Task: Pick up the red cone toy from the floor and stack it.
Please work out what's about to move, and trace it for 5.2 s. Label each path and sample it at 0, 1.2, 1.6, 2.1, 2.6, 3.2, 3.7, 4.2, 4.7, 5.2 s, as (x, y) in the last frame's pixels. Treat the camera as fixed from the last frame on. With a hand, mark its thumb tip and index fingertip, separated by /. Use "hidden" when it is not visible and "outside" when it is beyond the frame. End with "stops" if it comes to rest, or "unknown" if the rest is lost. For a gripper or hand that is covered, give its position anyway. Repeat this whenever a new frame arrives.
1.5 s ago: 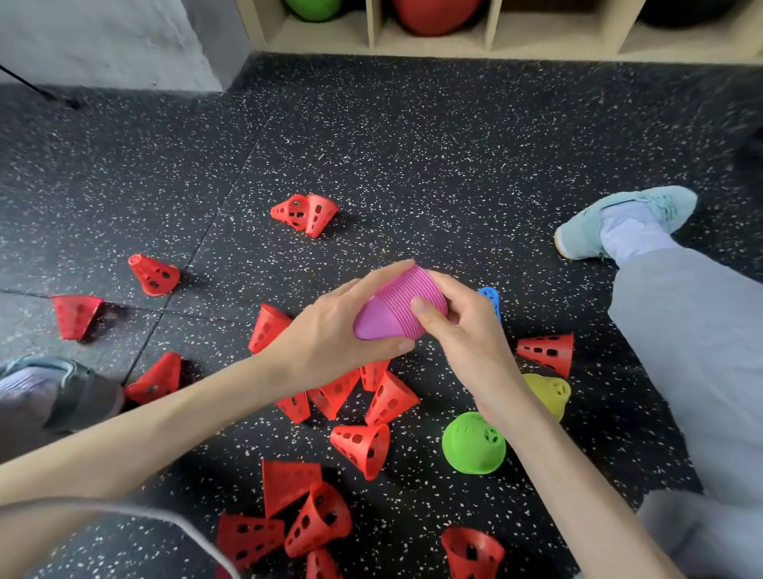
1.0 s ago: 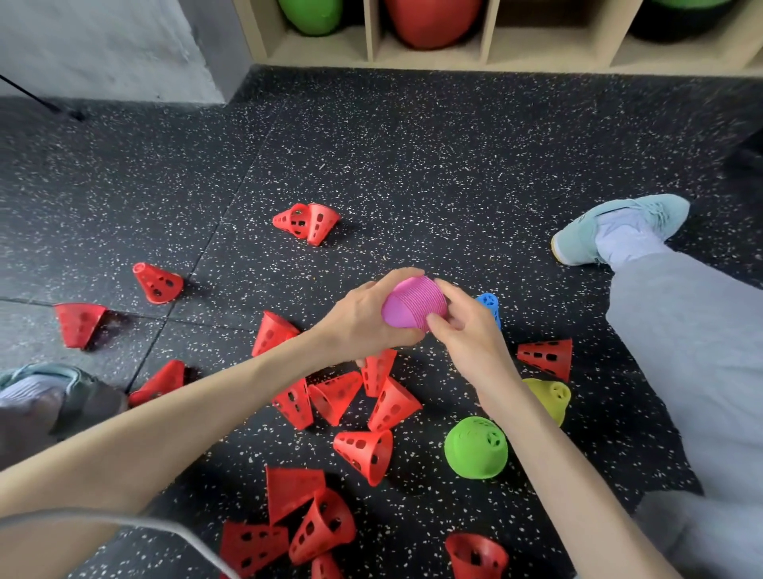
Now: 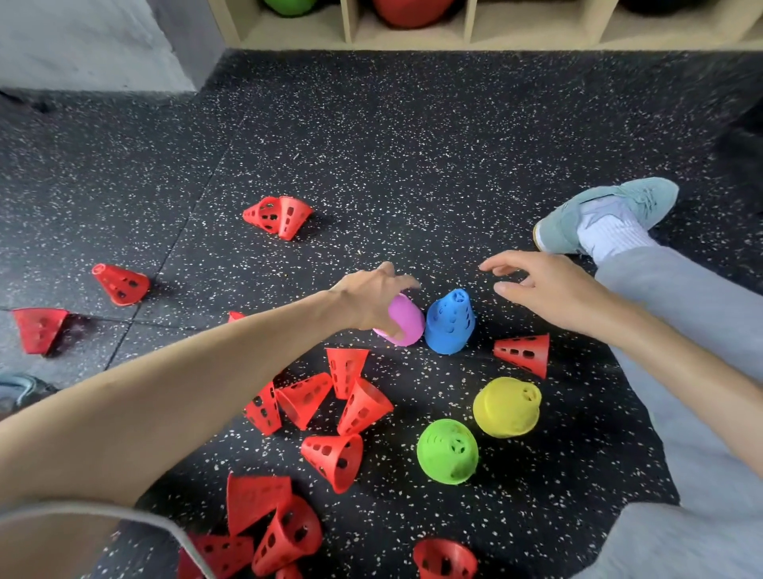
stack of pink cones: (402, 320) (393, 322) (395, 323) (362, 334) stops
red perforated cone: (525, 353) (525, 353) (525, 353) (520, 358) (502, 364) (432, 377) (383, 377) (369, 371) (391, 347) (394, 329)
red perforated cone: (364, 406) (364, 406) (364, 406) (364, 406) (364, 406) (376, 401) (373, 386) (364, 376) (389, 351) (391, 333)
red perforated cone: (347, 370) (347, 370) (347, 370) (347, 370) (347, 370) (347, 370) (347, 370) (346, 367) (346, 365) (369, 372)
left hand: (400, 337)/(414, 281) (396, 316)/(392, 282) (402, 323)/(400, 270) (346, 374)/(345, 335) (363, 414)/(365, 379) (390, 423)/(373, 363) (394, 401)/(366, 349) (387, 391)/(360, 340) (355, 384)/(345, 346) (369, 402)/(352, 345)
right hand: (496, 285)/(478, 267) (499, 300)/(484, 282) (514, 307)/(496, 296) (535, 357)/(521, 344) (518, 355)/(503, 358) (449, 366)/(435, 341) (397, 374)/(386, 358) (385, 369)/(370, 351) (408, 337)/(396, 319) (414, 319)/(400, 307)

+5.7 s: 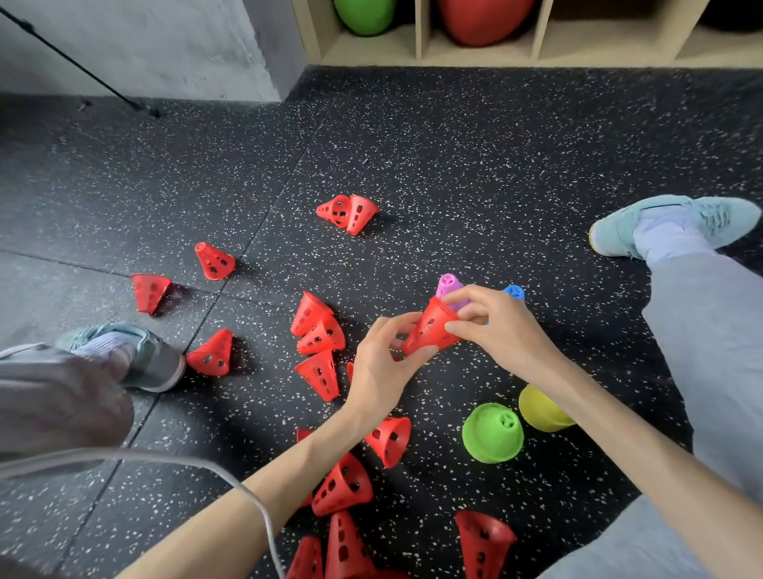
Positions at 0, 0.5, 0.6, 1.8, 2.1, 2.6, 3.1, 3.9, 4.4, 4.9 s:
red perforated cone: (438, 324) (441, 329) (440, 331) (434, 307) (432, 304) (415, 312) (435, 315) (443, 330) stops
red perforated cone: (429, 331) (436, 334) (435, 336) (430, 312) (429, 308) hidden hidden hidden hidden hidden
red perforated cone: (362, 373) (362, 373) (372, 374) (393, 358) (394, 324) (400, 323) (426, 328) (437, 346) hidden hidden
red perforated cone: (390, 439) (390, 439) (390, 439) (390, 439) (390, 439) (390, 439) (390, 439) (388, 398) (428, 339) (434, 342)
left hand: (432, 350)/(421, 315) (390, 350)/(379, 327) (378, 369)/(367, 341) (426, 354)/(398, 296) (443, 331)/(403, 272) (435, 317)/(400, 268) (421, 336)/(413, 306) (400, 392)/(392, 377) (429, 342)/(422, 329) (447, 357)/(427, 323)
right hand: (448, 325)/(441, 306) (457, 327)/(449, 307) (457, 328)/(449, 308) (458, 307)/(447, 285) (448, 312)/(437, 289) (430, 331)/(415, 294) (450, 323)/(436, 292) (462, 329)/(450, 304) (454, 336)/(442, 314) (455, 334)/(444, 311)

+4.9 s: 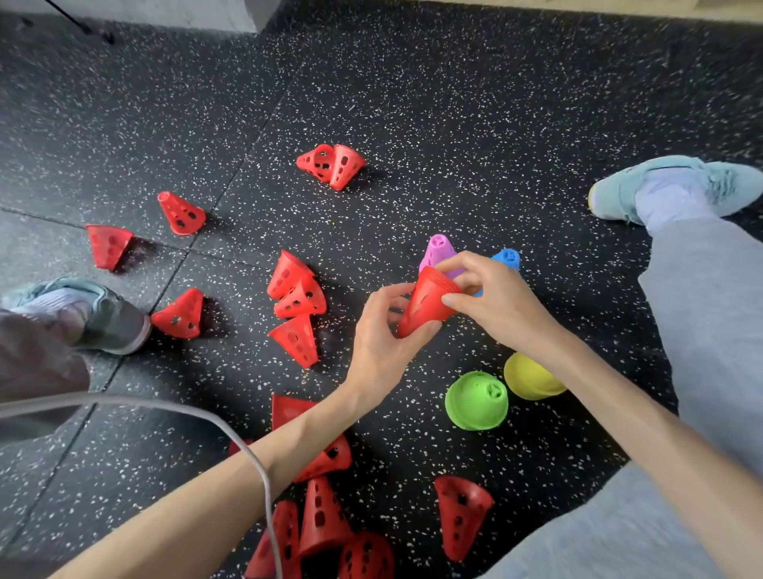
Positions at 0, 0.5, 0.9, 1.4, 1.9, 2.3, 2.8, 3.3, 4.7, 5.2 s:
red perforated cone: (432, 297) (452, 347) (465, 371) (446, 365) (303, 288) (303, 254) (326, 220) (302, 192) (276, 70) (323, 143)
red perforated cone: (426, 306) (428, 440) (442, 558) (405, 518) hidden hidden hidden hidden hidden hidden
red perforated cone: (460, 513) (460, 513) (462, 519) (402, 469) (313, 341) (316, 283) (333, 236) (308, 208) hidden hidden
red perforated cone: (297, 339) (297, 339) (297, 339) (297, 339) (297, 339) (297, 339) (297, 339) (291, 316) (248, 119) (316, 159)
left hand: (435, 324)/(414, 287) (432, 407)/(420, 393) (447, 510)/(456, 492) (388, 442)/(396, 441) (276, 316)/(270, 311) (285, 262)/(278, 249) (297, 324)/(301, 303) (286, 315)/(282, 312) (247, 84)/(248, 53) (272, 246)/(299, 207)
right hand: (444, 299)/(433, 274) (472, 344)/(453, 318) (489, 367)/(469, 340) (464, 360)/(444, 330) (328, 288)/(294, 255) (324, 262)/(284, 223) (336, 210)/(306, 185) (315, 181)/(287, 152) (278, 110)/(268, 33) (325, 143)/(301, 95)

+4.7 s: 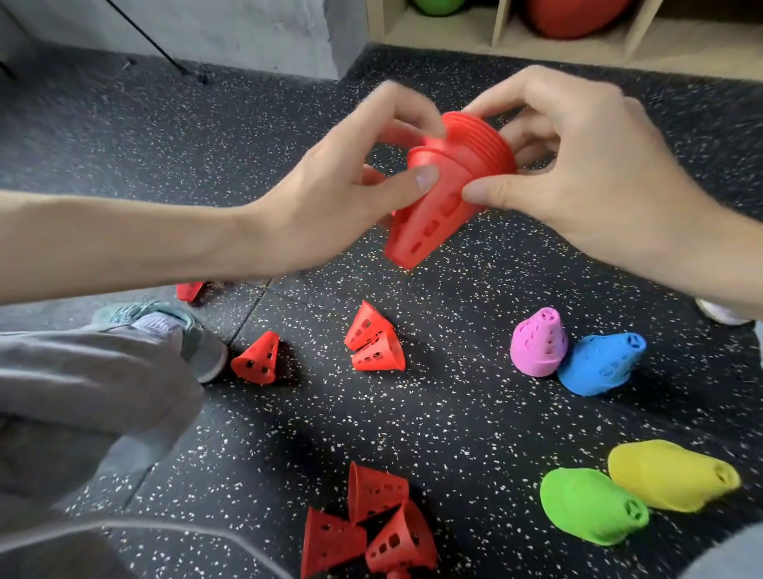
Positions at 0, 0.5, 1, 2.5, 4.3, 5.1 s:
red perforated cone: (465, 161) (486, 230) (486, 249) (434, 174) (485, 279) (440, 264)
red perforated cone: (427, 209) (482, 248) (481, 265) (419, 189) hidden hidden
red perforated cone: (367, 325) (367, 325) (365, 327) (363, 217) (476, 299) (429, 280)
red perforated cone: (380, 352) (380, 352) (380, 352) (380, 352) (379, 360) (403, 353)
left hand: (428, 172)/(433, 141) (393, 319)/(419, 277) (345, 339)/(372, 303) (386, 199)/(386, 177) (363, 369)/(381, 366) (392, 329)/(397, 312)
right hand: (460, 201)/(462, 125) (489, 231)/(471, 181) (488, 249)/(468, 205) (451, 182)/(455, 132) (496, 282)/(478, 238) (452, 269)/(441, 222)

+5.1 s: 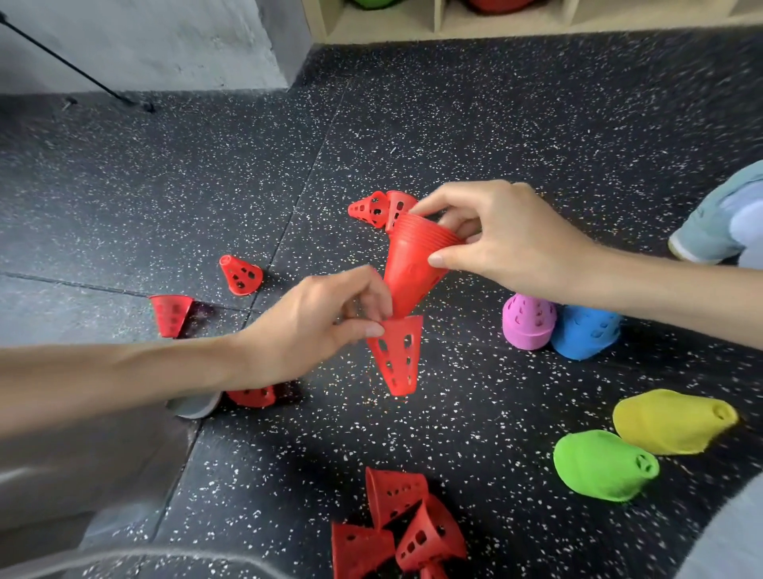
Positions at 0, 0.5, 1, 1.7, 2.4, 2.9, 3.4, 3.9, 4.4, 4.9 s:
red perforated cone: (416, 259) (378, 296) (369, 380) (385, 391) (364, 367) (364, 380) (366, 372) (387, 361) (387, 351) (405, 263)
red perforated cone: (397, 352) (366, 343) (362, 449) (378, 449) (362, 417) hidden hidden hidden hidden hidden
red perforated cone: (360, 549) (360, 549) (360, 549) (360, 521) (361, 446) (362, 419) (366, 396) (390, 368) (391, 363) (399, 279)
red perforated cone: (253, 394) (253, 394) (253, 394) (253, 394) (253, 394) (253, 394) (253, 394) (262, 380) (263, 377) (340, 270)
left hand: (381, 332)/(383, 314) (362, 307)/(362, 292) (327, 413)/(322, 397) (338, 541)/(332, 535) (349, 429)/(345, 433) (342, 394)/(340, 393) (337, 386)/(333, 364) (286, 391)/(266, 361) (282, 388)/(257, 365) (330, 267)/(297, 265)
right hand: (429, 262)/(410, 218) (386, 286)/(362, 254) (380, 377)/(343, 335) (393, 384)/(357, 352) (376, 373)/(343, 329) (375, 382)/(336, 339) (381, 383)/(335, 321) (395, 357)/(348, 311) (395, 348)/(347, 305) (414, 269)/(390, 213)

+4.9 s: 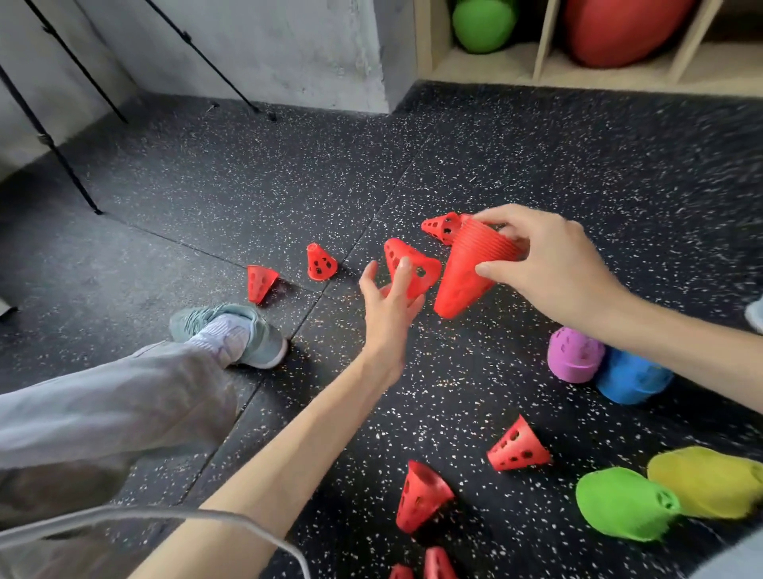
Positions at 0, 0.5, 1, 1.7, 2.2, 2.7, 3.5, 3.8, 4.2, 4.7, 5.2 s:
red perforated cone: (472, 264) (500, 230) (478, 261) (472, 305) (475, 310) (480, 299) (546, 350) (576, 391) (574, 400) (488, 313) (410, 287)
red perforated cone: (411, 267) (459, 271) (468, 280) (468, 329) (472, 332) hidden hidden hidden hidden hidden hidden
red perforated cone: (422, 495) (422, 495) (422, 495) (429, 497) (439, 475) (467, 369) (584, 405) (622, 441) (623, 445) (503, 378) hidden
red perforated cone: (519, 446) (519, 446) (519, 446) (519, 446) (519, 446) (519, 446) (519, 446) (519, 446) (605, 556) (479, 442) (390, 313)
left hand: (406, 261)/(378, 257) (467, 275)/(442, 265) (477, 291)/(443, 282) (428, 511)/(425, 443) (439, 493)/(431, 436) (469, 365)/(434, 310) (518, 410)/(497, 356) (508, 555)/(522, 491) (508, 526)/(513, 489) (446, 424)/(446, 406) (398, 330)/(392, 323)
right hand: (478, 270)/(467, 222) (499, 239)/(503, 195) (482, 274)/(479, 224) (480, 311)/(467, 260) (482, 315)/(471, 264) (481, 309)/(472, 259) (552, 358)/(532, 303) (583, 399)/(561, 343) (579, 404)/(557, 350) (491, 322)/(483, 266) (422, 307)/(406, 252)

